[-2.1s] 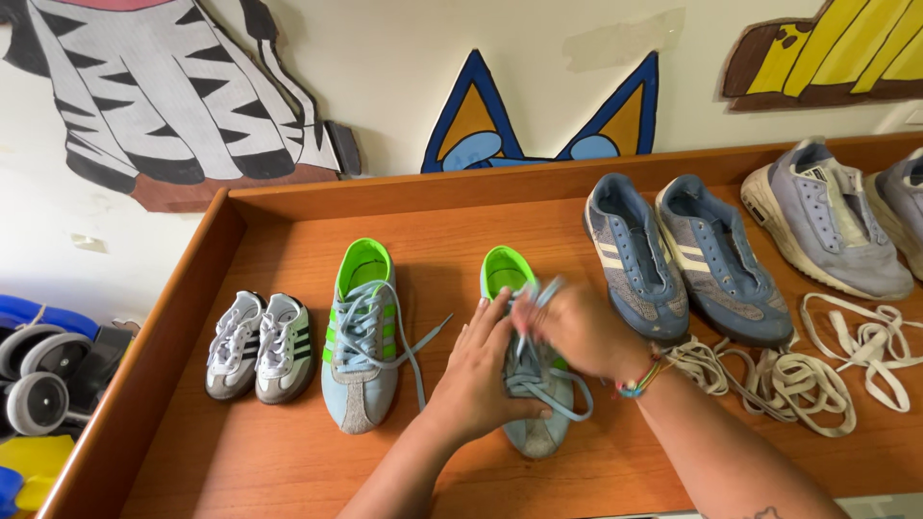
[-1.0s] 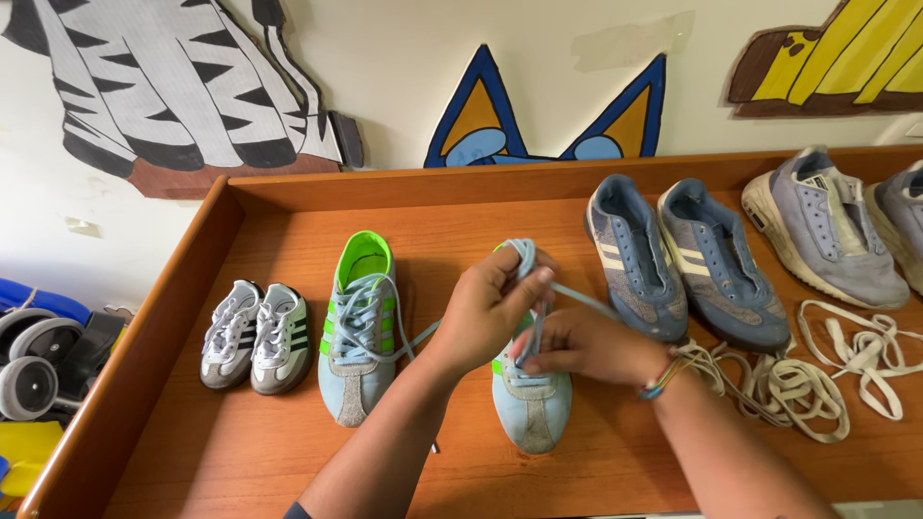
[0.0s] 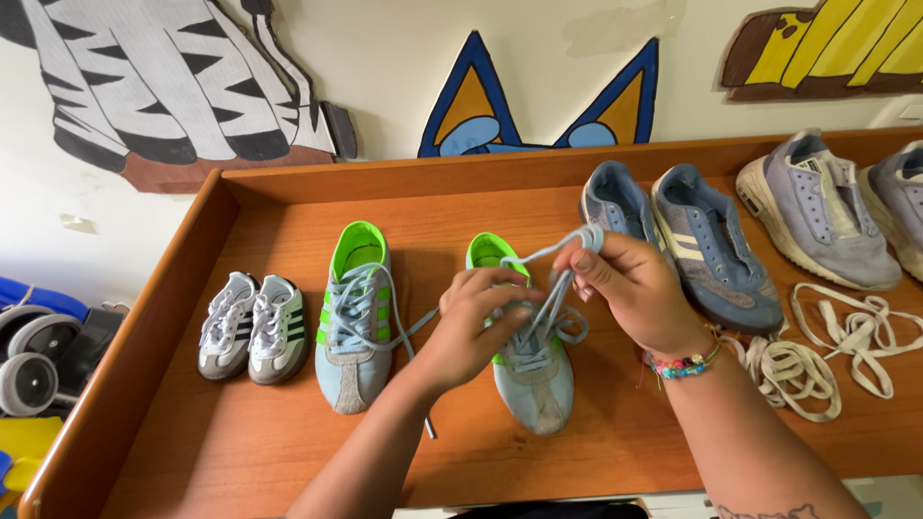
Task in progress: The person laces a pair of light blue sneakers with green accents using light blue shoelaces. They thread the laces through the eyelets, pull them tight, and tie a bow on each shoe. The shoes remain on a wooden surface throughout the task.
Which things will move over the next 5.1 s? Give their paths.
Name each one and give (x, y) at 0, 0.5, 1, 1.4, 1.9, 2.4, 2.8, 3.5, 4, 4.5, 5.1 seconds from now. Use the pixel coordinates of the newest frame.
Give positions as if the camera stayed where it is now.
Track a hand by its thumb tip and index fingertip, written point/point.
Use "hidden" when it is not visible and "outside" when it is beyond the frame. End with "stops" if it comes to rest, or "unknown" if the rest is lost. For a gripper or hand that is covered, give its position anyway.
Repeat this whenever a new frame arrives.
light blue shoelace: (558, 288) (579, 283) (609, 319) (505, 338) (510, 360) (512, 369) (500, 365) (507, 364) (511, 368) (520, 359) (563, 340)
left hand: (528, 326)/(540, 299) (554, 325)/(560, 315) (474, 282)/(489, 279) (498, 283)/(528, 267) (430, 285)/(417, 257) (495, 343)/(494, 330) (495, 343)/(492, 335) (506, 343)/(487, 309) (519, 348)/(508, 344) (518, 340)/(518, 335) (522, 368)/(517, 347)
right hand: (580, 261)/(562, 275) (614, 243)/(606, 233) (742, 193)/(735, 215) (523, 354)/(522, 311) (557, 320)/(553, 326) (506, 309)/(505, 286) (492, 286)/(505, 280) (512, 297)/(520, 277) (543, 322)/(556, 304) (541, 348)/(545, 336) (749, 248)/(734, 258)

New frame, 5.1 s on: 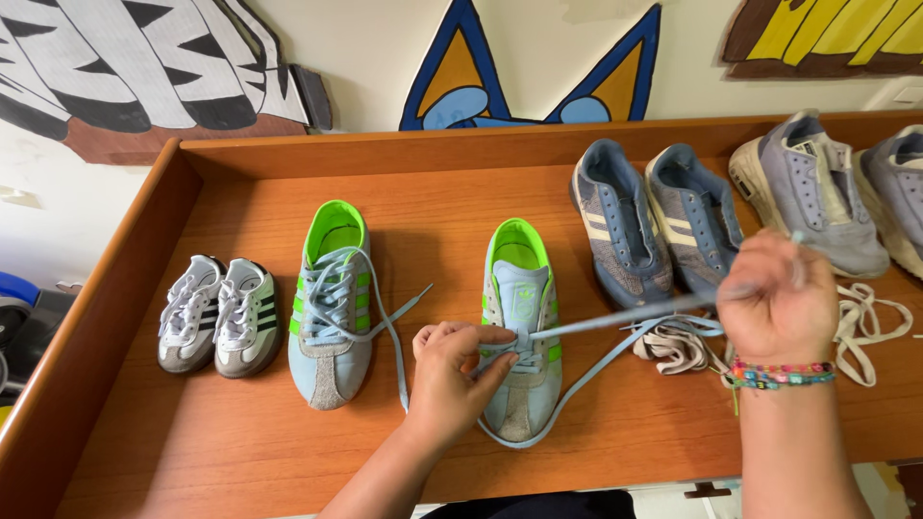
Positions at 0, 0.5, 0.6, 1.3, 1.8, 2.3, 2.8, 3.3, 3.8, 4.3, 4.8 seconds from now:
light blue shoelace: (555, 333) (550, 325) (553, 323) (567, 333) (555, 352) (578, 310) (575, 353) (570, 356) (558, 365) (552, 362) (546, 371)
left hand: (512, 363)/(507, 340) (519, 373)/(508, 332) (516, 370)/(500, 328) (520, 425)/(504, 402) (518, 377)/(535, 330) (426, 326)/(422, 313) (523, 379)/(536, 364) (539, 359)/(538, 349) (516, 346)/(518, 339) (521, 343)/(515, 339) (508, 346)/(502, 345)
right hand: (749, 238)/(734, 249) (629, 281)/(636, 284) (701, 242)/(712, 250) (614, 310)/(627, 292) (541, 447)/(531, 401) outside (878, 259)/(830, 266) (608, 321)/(603, 310) (553, 349)/(555, 340) (555, 351)/(561, 348) (532, 346)/(535, 340)

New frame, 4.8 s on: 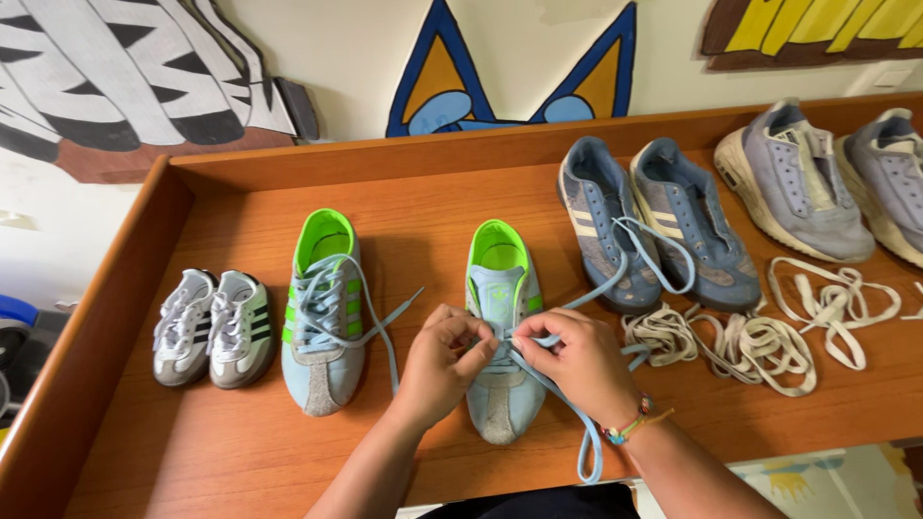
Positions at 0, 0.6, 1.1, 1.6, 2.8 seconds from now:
light blue shoelace: (534, 368) (535, 362) (532, 357) (533, 358) (536, 346)
right hand: (518, 343)/(521, 338) (519, 342)/(519, 337) (523, 342)/(522, 338) (525, 342)/(520, 339) (579, 321)/(570, 311)

